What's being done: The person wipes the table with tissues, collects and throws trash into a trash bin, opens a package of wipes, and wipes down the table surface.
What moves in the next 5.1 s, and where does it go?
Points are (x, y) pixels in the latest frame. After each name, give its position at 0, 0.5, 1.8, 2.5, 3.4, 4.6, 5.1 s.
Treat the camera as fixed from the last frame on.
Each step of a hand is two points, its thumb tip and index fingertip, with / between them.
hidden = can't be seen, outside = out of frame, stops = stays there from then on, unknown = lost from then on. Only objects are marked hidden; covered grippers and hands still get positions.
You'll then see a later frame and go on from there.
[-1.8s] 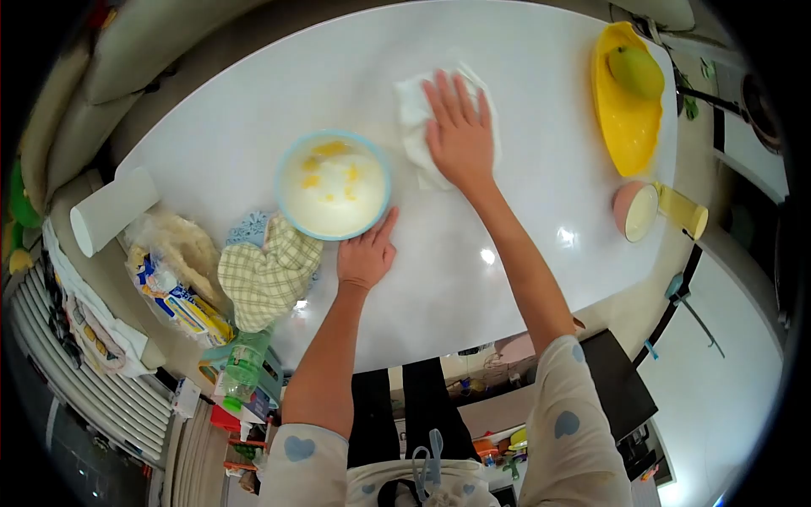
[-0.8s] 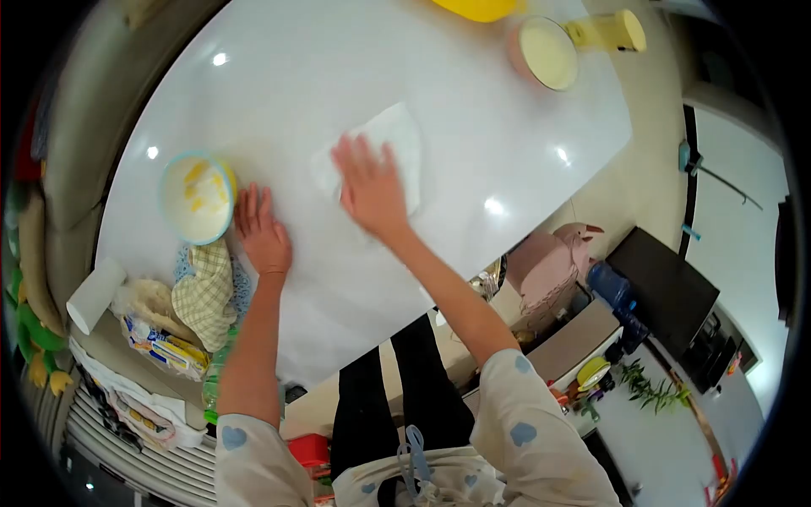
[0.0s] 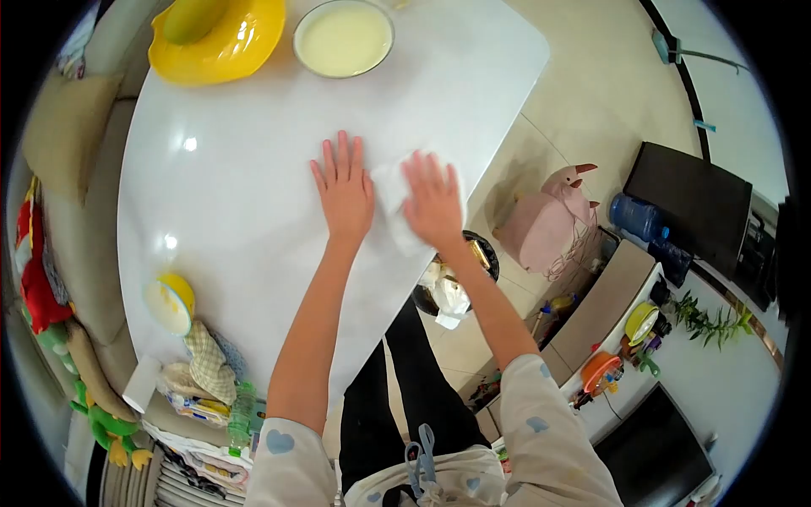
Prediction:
white wipe: (416, 203) (436, 108) (460, 125) (423, 212) (349, 281) (183, 181) (136, 155)
right hand: (409, 199)/(408, 162) (416, 124)/(409, 88) (442, 128)/(459, 98) (392, 221)/(402, 188) (338, 304)/(318, 283) (187, 207)/(164, 194) (131, 177)/(118, 160)

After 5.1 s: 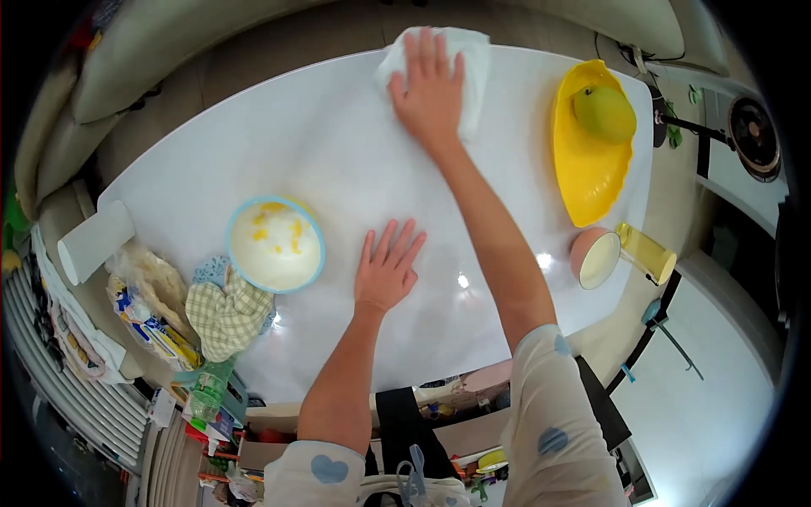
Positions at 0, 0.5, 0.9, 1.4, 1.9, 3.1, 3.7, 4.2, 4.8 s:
white wipe: (437, 76) (535, 62) (366, 115) (377, 105) (415, 186) (343, 328) (342, 329) (342, 331) (360, 359)
right hand: (397, 74)/(413, 38) (511, 47)/(539, 34) (331, 137)/(332, 96) (340, 107)/(346, 70) (395, 179)/(399, 146) (325, 330)/(321, 307) unknown

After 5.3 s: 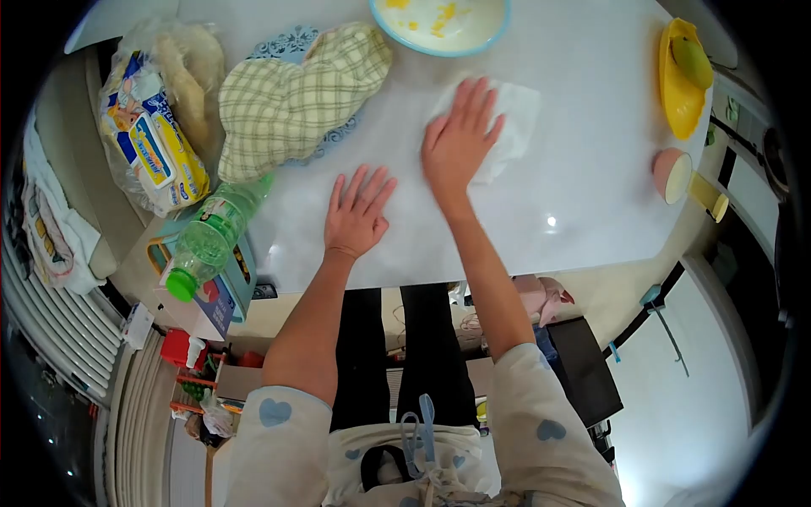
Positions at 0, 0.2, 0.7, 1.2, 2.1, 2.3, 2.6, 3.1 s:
white wipe: (485, 124) (444, 187) (497, 106) (487, 172) (454, 183) stops
blue-rimmed yellow bowl: (440, 15) (440, 15) (440, 15) (440, 15) (440, 15) (437, 2) (439, 1) outside
right hand: (446, 118)/(469, 84) (417, 208)/(412, 175) (460, 87)/(487, 58) (469, 178)/(469, 143) (454, 143)/(466, 117) (465, 39)/(469, 45) (466, 45)/(467, 39) outside

